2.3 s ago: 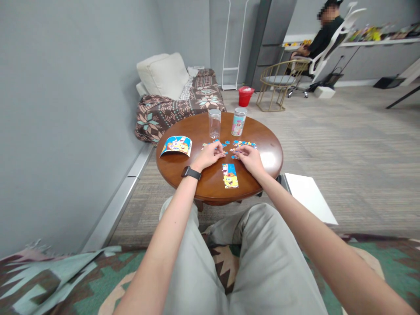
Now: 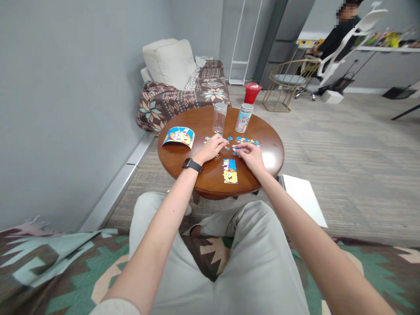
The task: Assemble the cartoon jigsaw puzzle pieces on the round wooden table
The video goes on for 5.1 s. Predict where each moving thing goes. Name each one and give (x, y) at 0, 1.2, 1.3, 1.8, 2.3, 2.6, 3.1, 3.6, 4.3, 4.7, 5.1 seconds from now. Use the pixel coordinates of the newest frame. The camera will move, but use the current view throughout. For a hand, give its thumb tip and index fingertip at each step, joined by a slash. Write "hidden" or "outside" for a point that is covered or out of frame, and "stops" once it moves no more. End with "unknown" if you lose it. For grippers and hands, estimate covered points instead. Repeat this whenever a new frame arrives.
left hand: (225, 143)/(227, 147) (227, 144)/(225, 152) (228, 145)/(227, 151) (226, 147)/(226, 151) (224, 150)/(227, 149) (227, 145)/(228, 149) (223, 148)/(227, 147) (225, 147)/(226, 146) (221, 150)/(227, 151) (227, 146)/(228, 150) (220, 150)/(228, 147)
right hand: (234, 150)/(235, 149) (235, 147)/(238, 147) (235, 146)/(239, 146) (237, 145)/(242, 143) (238, 147)/(242, 145) stops

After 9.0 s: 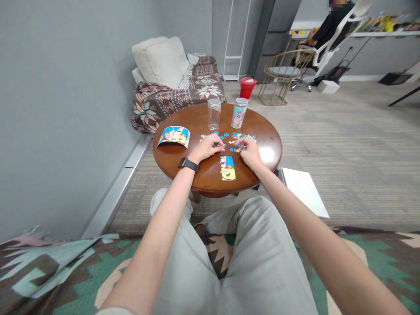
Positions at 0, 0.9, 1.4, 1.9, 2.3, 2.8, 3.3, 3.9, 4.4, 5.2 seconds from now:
right hand: (240, 152)/(235, 147) (239, 140)/(239, 141) (239, 138)/(240, 139) (239, 149)/(239, 142) (238, 140)/(238, 138) (239, 137)/(238, 141) (238, 142)/(236, 142) (230, 144)/(233, 144) (233, 142)/(233, 145) (229, 150)/(233, 150)

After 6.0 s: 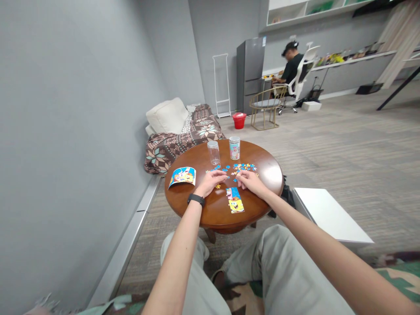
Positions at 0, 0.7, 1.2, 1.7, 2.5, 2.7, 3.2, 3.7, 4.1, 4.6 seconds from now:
right hand: (234, 175)/(238, 180) (236, 178)/(234, 180) (232, 178)/(236, 178) (233, 176)/(230, 177) (234, 179)/(236, 177) (234, 176)/(237, 176) (236, 179)/(235, 176) (235, 177)/(233, 176) (236, 180)/(237, 179) (237, 180)/(235, 180)

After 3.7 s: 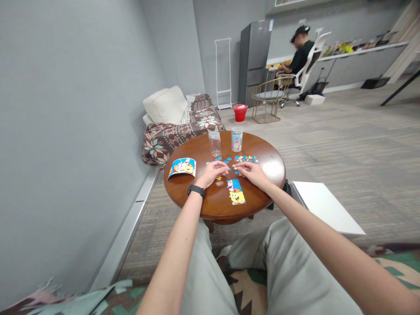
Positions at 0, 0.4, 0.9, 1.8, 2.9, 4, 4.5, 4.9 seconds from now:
right hand: (236, 169)/(235, 168) (237, 172)/(239, 171) (238, 171)/(236, 171) (235, 172)/(234, 171) (234, 172)/(237, 173) (236, 171)/(238, 173) (240, 174)/(240, 173) (241, 172)/(243, 173)

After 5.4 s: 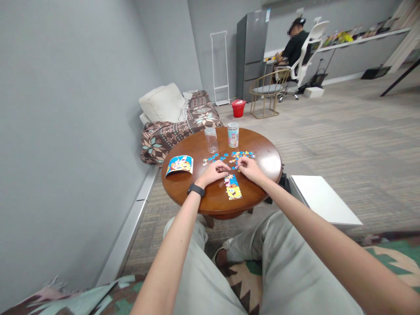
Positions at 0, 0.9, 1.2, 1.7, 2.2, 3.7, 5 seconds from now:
left hand: (228, 175)/(229, 172) (226, 167)/(221, 166) (226, 167)/(222, 164) (226, 165)/(219, 165) (226, 165)/(222, 165) (223, 163)/(221, 161) (220, 163)/(220, 170)
right hand: (239, 168)/(239, 167) (232, 168)/(235, 167) (232, 164)/(235, 166) (233, 165)/(233, 164) (238, 166)/(237, 162) (237, 155)/(237, 163) (234, 161)/(235, 163)

